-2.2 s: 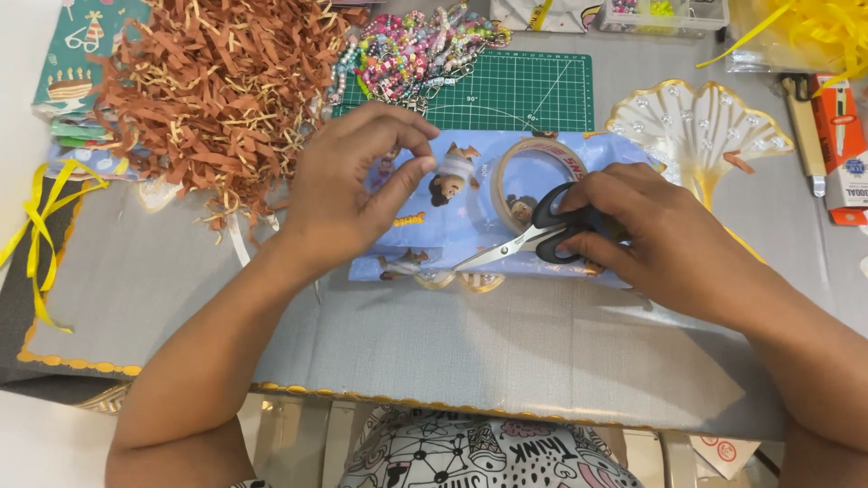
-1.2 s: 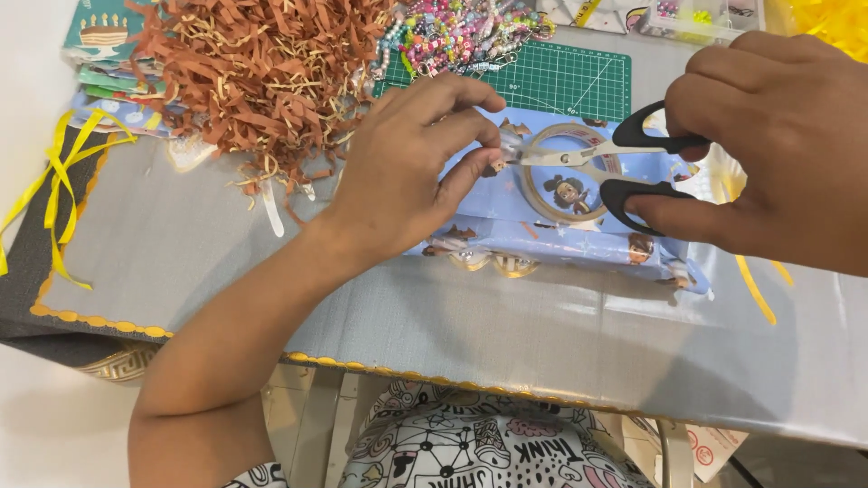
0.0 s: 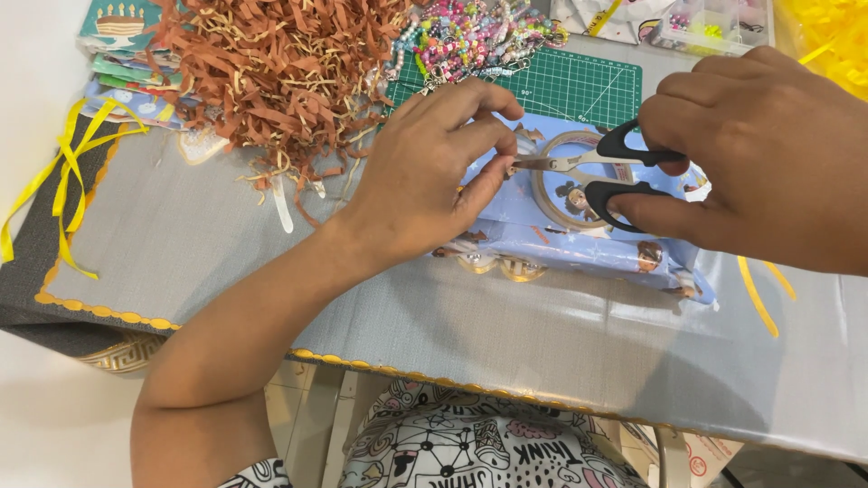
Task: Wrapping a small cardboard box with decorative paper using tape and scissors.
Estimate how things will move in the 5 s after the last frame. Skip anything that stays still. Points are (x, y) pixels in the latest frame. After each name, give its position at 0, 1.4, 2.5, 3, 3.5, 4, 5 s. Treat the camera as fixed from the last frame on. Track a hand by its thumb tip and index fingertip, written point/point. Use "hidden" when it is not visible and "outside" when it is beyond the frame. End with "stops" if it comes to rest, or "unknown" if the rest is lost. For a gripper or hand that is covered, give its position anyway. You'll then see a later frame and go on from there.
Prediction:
black-handled scissors: (591, 167) (769, 143) (804, 162) stops
roll of clear tape: (580, 180) (779, 128) (791, 132) stops
left hand: (504, 155)/(501, 158) (522, 176)/(536, 177) (571, 218)/(560, 186) (572, 249)/(565, 199) (586, 276)/(588, 274) (574, 279)/(603, 247) (576, 248)/(582, 247)
right hand: (622, 209)/(683, 169) (771, 163)/(800, 145) (629, 226)/(636, 206) (582, 261)/(582, 252) (700, 242)/(700, 257) (677, 219)/(683, 229) (656, 276)/(650, 281)

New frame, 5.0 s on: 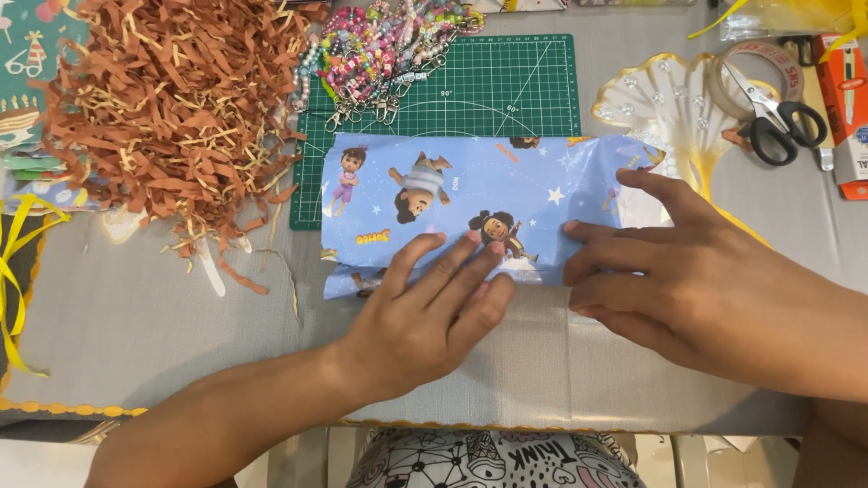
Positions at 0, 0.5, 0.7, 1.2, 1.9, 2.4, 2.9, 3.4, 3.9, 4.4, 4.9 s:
box in blue cartoon wrapping paper: (481, 213) (478, 212) (473, 210) (471, 209) (471, 209) (474, 211) (478, 211) (492, 205) (522, 198) (511, 189) (511, 176)
left hand: (494, 286)/(501, 284) (477, 280)/(506, 265) (479, 275)/(504, 266) (477, 275)/(500, 268) (480, 275)/(498, 270) (477, 270)/(502, 265) (495, 286)/(503, 268) (464, 237)/(473, 239) (473, 241)/(415, 141) (491, 282)/(418, 149) (471, 280)/(439, 154)
right hand: (589, 302)/(586, 306) (532, 250)/(539, 261) (528, 251)/(533, 262) (525, 248)/(530, 259) (528, 246)/(524, 265) (627, 254)/(531, 260) (626, 248)/(531, 251) (575, 203)/(565, 134) (543, 217)/(520, 131) (514, 264)/(508, 142) (492, 272)/(485, 183)

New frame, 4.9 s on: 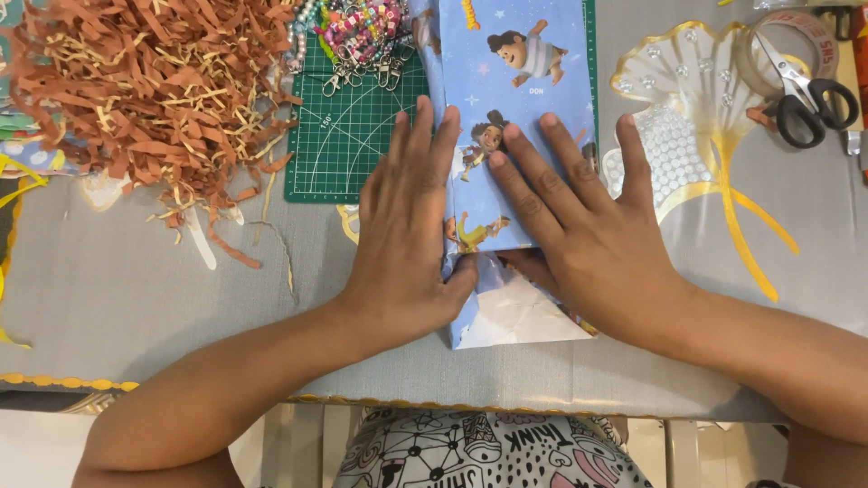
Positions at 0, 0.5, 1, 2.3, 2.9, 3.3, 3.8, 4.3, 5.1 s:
left hand: (474, 258)/(446, 122) (472, 258)/(432, 120) (475, 268)/(423, 156) (455, 279)/(440, 292) (473, 259)/(462, 274) (492, 262)/(447, 173) (494, 274)/(429, 118) (493, 253)/(481, 262) (508, 260)/(492, 248)
right hand: (496, 251)/(494, 155) (479, 246)/(499, 182) (539, 279)/(507, 257) (530, 288)/(500, 265) (528, 297)/(493, 274) (525, 304)/(483, 266) (510, 297)/(527, 274) (496, 284)/(510, 281) (521, 238)/(510, 165)

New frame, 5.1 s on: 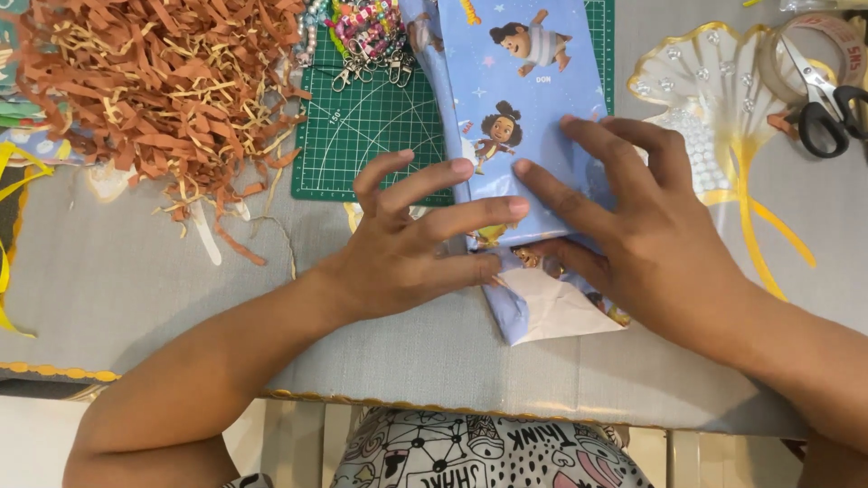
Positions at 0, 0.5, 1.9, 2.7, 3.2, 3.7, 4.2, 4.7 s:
left hand: (517, 266)/(502, 253) (515, 256)/(436, 151) (515, 269)/(441, 126) (531, 317)/(532, 292) (530, 364)/(548, 273) (522, 379)/(550, 309) (530, 408)/(529, 327) (527, 376)/(529, 303)
right hand: (532, 243)/(523, 169) (500, 259)/(521, 175) (536, 346)/(506, 299) (676, 330)/(609, 308) (620, 270)/(576, 255) (567, 279)/(574, 254) (524, 252)/(554, 250) (542, 266)/(545, 238)

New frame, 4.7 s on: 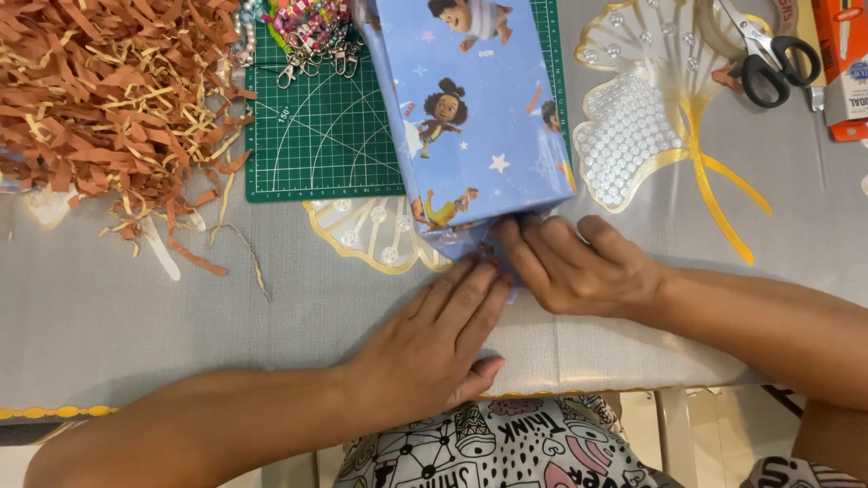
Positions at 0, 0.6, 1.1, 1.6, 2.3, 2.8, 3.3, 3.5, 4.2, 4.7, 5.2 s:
box in blue cartoon wrapping paper: (472, 122) (458, 103) (463, 110) (465, 124) (465, 129) (468, 129) stops
left hand: (507, 357)/(501, 284) (506, 337)/(484, 231) (514, 345)/(479, 239) (505, 344)/(485, 242) (504, 364)/(500, 257) (489, 382)/(500, 271) (502, 383)/(491, 267) (507, 370)/(480, 234) (504, 364)/(494, 286) (484, 418)/(504, 299) (510, 425)/(502, 300)
right hand: (508, 245)/(509, 216) (509, 264)/(494, 201) (532, 206)/(522, 151) (514, 226)/(517, 176) (495, 243)/(517, 171) (493, 264)/(524, 174) (498, 243)/(524, 182) (497, 221)/(519, 184) (505, 244)/(515, 196) (702, 50)/(714, 21) (761, 76)/(780, 55)

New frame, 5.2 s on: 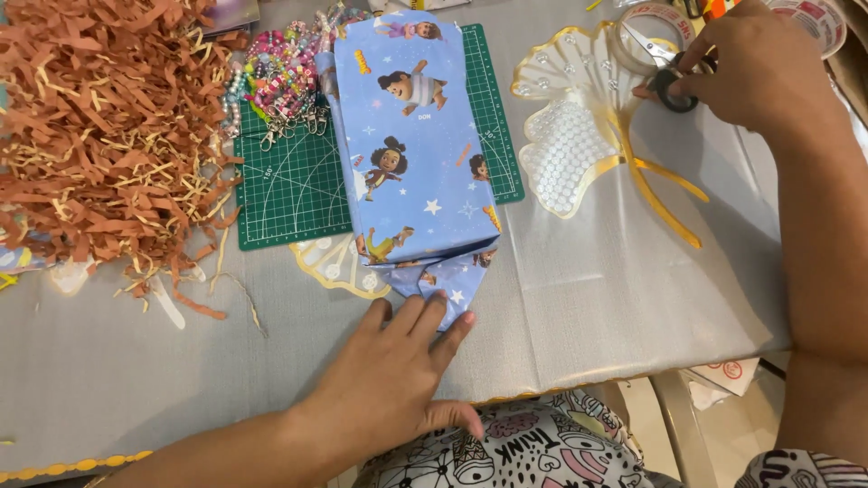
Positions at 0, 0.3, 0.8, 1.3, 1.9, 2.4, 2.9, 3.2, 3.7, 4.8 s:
black-handled scissors: (671, 65) (669, 69) (677, 41) (669, 18) (566, 154) (571, 201) (532, 244) (513, 236) (458, 212) (326, 200)
roll of clear tape: (652, 38) (652, 38) (643, 33) (588, 31) (500, 198) (449, 208) (470, 241) (484, 172) (406, 196) (406, 196)
small piece of clear tape: hidden hidden hidden hidden hidden hidden hidden (376, 108) (286, 190) (268, 220)
left hand: (487, 427)/(469, 312) (524, 407)/(501, 332) (503, 402)/(519, 348) (467, 215)/(476, 187) (512, 147)/(499, 143) (464, 160)/(461, 161) (496, 208)/(485, 207) (349, 92)/(328, 88) (262, 184)/(249, 177) (260, 226)/(248, 216)
right hand: (678, 89)/(690, 70) (675, 96)/(702, 72) (677, 72)/(712, 76) (672, 48)/(684, 28) (589, 181)/(607, 146) (550, 241)/(559, 177) (518, 257)/(563, 249) (519, 219)/(535, 226) (485, 206)/(485, 181) (393, 216)/(418, 153)

